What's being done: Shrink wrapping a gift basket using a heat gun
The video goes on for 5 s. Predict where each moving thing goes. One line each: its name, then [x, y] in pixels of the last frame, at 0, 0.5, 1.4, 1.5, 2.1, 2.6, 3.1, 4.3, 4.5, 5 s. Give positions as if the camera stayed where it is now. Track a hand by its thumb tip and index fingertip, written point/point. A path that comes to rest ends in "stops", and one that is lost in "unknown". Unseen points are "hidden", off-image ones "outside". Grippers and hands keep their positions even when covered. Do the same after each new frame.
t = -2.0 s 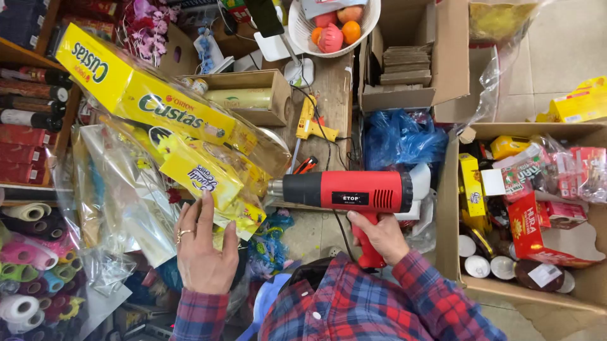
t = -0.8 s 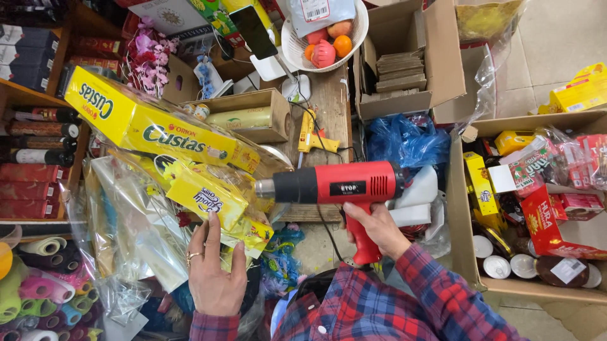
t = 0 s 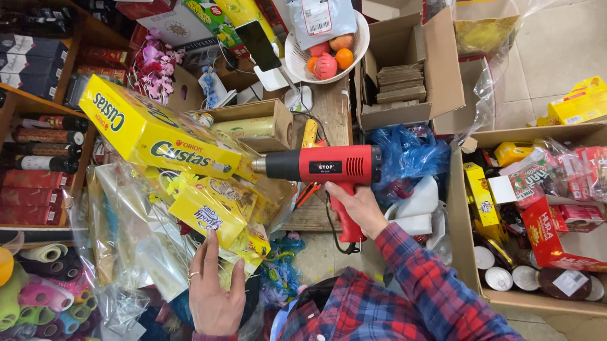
red and black heat gun: [326, 166] [333, 176] [349, 217] [349, 220] [356, 197] [343, 179] [337, 177] [325, 177] [329, 185] [312, 168]
plastic-wrapped gift basket of yellow snack boxes: [190, 169] [187, 171] [192, 175] [193, 174] [195, 170] [194, 167] [194, 174] [182, 178] [181, 180] [175, 182]
left hand: [238, 262]/[211, 233] [239, 267]/[206, 237] [242, 267]/[207, 238] [244, 263]/[210, 233] [251, 251]/[220, 219] [248, 256]/[217, 225] [235, 271]/[203, 243] [210, 294]/[171, 275] [204, 297]/[165, 278] [190, 301]/[148, 286]
right hand: [328, 186]/[332, 188] [336, 198]/[337, 198] [350, 230]/[356, 241] [350, 230]/[356, 241] [355, 208]/[354, 223] [343, 197]/[348, 204] [338, 197]/[341, 203] [327, 195]/[332, 197] [331, 203]/[340, 215] [313, 187]/[319, 196]

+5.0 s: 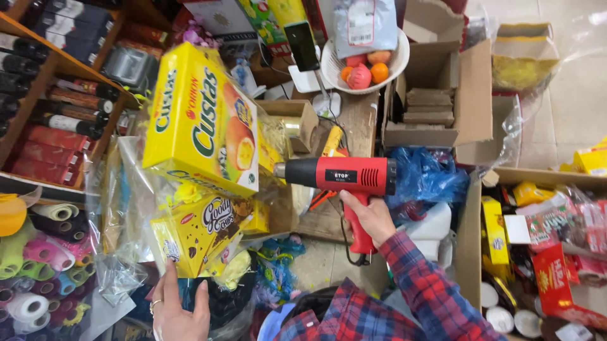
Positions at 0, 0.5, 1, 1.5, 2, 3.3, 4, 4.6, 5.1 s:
red and black heat gun: [343, 175] [330, 191] [293, 182] [318, 215] [320, 191] [298, 73] [308, 62] [295, 55] [293, 10]
plastic-wrapped gift basket of yellow snack boxes: [209, 166] [206, 175] [207, 175] [202, 184] [199, 180] [201, 185] [207, 181] stops
left hand: [204, 284]/[168, 262] [189, 285]/[152, 262] [190, 282]/[152, 261] [189, 281]/[149, 260] [198, 281]/[164, 259] [161, 264]/[124, 250] [159, 254]/[119, 239] stops
right hand: [342, 193]/[346, 203] [331, 215]/[339, 222] [288, 212]/[306, 225] [314, 238]/[318, 207] [336, 220]/[303, 217] [293, 108]/[306, 98] [304, 96]/[323, 99] [291, 88]/[317, 94] [300, 46]/[329, 46]

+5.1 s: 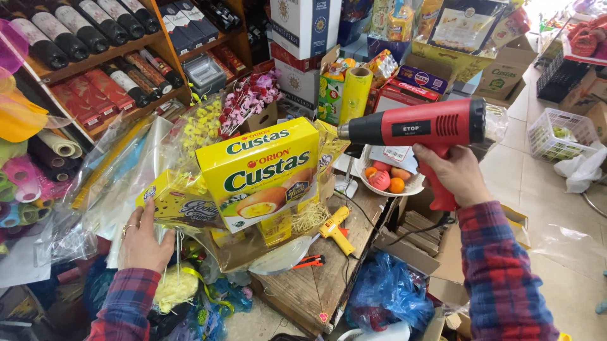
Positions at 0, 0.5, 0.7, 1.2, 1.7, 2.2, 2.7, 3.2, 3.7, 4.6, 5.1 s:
red and black heat gun: [415, 127] [421, 130] [423, 130] [416, 125] [423, 136] [426, 162] [413, 150] [407, 159] [395, 194] [399, 192] [385, 218]
right hand: [410, 148]/[423, 158] [419, 147]/[429, 152] [422, 147]/[430, 153] [417, 143]/[420, 144] [422, 154]/[426, 155] [422, 174]/[424, 179] [412, 167]/[415, 170] [408, 179]/[409, 182] [396, 214]/[398, 218] [390, 214]/[397, 211] [380, 238]/[387, 240]

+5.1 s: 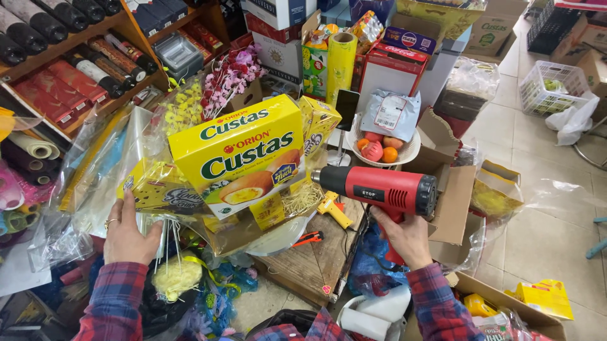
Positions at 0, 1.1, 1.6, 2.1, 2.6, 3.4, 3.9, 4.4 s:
red and black heat gun: [377, 189] [394, 160] [409, 173] [408, 175] [404, 194] [385, 216] [376, 220] [367, 215]
plastic-wrapped gift basket of yellow snack boxes: [234, 175] [233, 176] [247, 171] [258, 168] [252, 167] stops
left hand: [158, 223]/[127, 190] [155, 221]/[126, 188] [231, 178]/[202, 142] [227, 177]/[195, 140] [215, 180]/[186, 142] [222, 183]/[190, 144] [224, 185]/[198, 144] [227, 184]/[205, 147]
right hand: [373, 209]/[381, 210] [388, 179]/[395, 176] [403, 185]/[404, 196] [405, 188]/[403, 192] [402, 209]/[401, 211] [381, 235]/[383, 238] [365, 237]/[372, 247] [357, 233]/[363, 241]

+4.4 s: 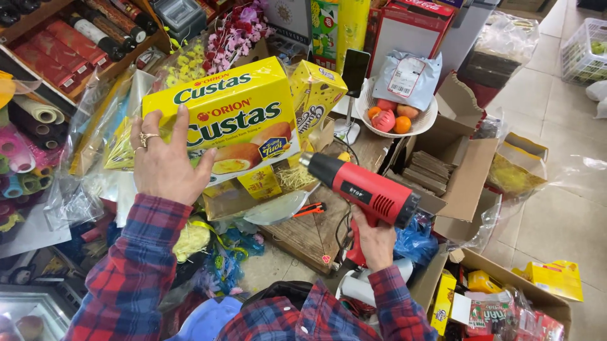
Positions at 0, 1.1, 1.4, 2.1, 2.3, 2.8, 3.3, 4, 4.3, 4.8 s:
red and black heat gun: [362, 189] [372, 204] [362, 212] [383, 198] [384, 201] [382, 209] [391, 218] [377, 219] [378, 213] [373, 222]
left hand: [209, 153]/[182, 111] [204, 152]/[176, 109] [202, 152]/[175, 111] [194, 150]/[164, 106] [190, 149]/[159, 105] [180, 140]/[148, 101] [174, 137]/[144, 97] stops
right hand: [350, 208]/[357, 216] [364, 221]/[372, 218] [355, 231]/[370, 221] [375, 210]/[374, 216] [377, 213]/[375, 219] [377, 221]/[374, 229] [388, 232]/[378, 240] [372, 226]/[365, 240] [375, 220]/[368, 233] [370, 230]/[367, 245]

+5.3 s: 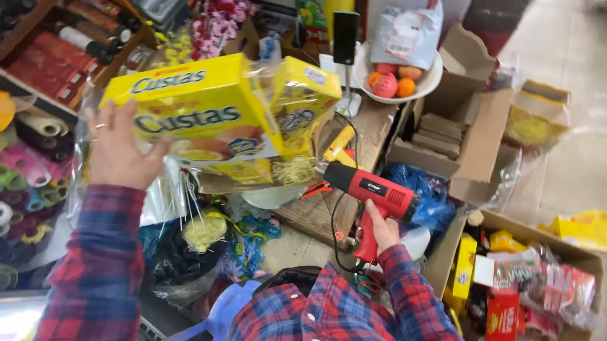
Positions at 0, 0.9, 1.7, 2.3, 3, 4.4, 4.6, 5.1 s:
red and black heat gun: [374, 190] [355, 140] [350, 132] [345, 144] [344, 166] [344, 174] [344, 177] [340, 168]
plastic-wrapped gift basket of yellow snack boxes: [211, 123] [195, 131] [196, 136] [205, 131] [210, 119] [207, 123] [208, 123] [213, 119]
left hand: [167, 139]/[134, 103] [196, 154]/[161, 116] [158, 194]/[111, 174] [176, 201]/[147, 182] [195, 210]/[171, 188] [193, 214]/[173, 194] [192, 215]/[173, 194] [182, 216]/[167, 194]
right hand: [368, 202]/[366, 214] [348, 156]/[352, 170] [350, 143]/[346, 158] [346, 155]/[343, 172] [343, 183]/[345, 192] [338, 189]/[349, 201] [337, 191]/[348, 204] [336, 182]/[340, 190]

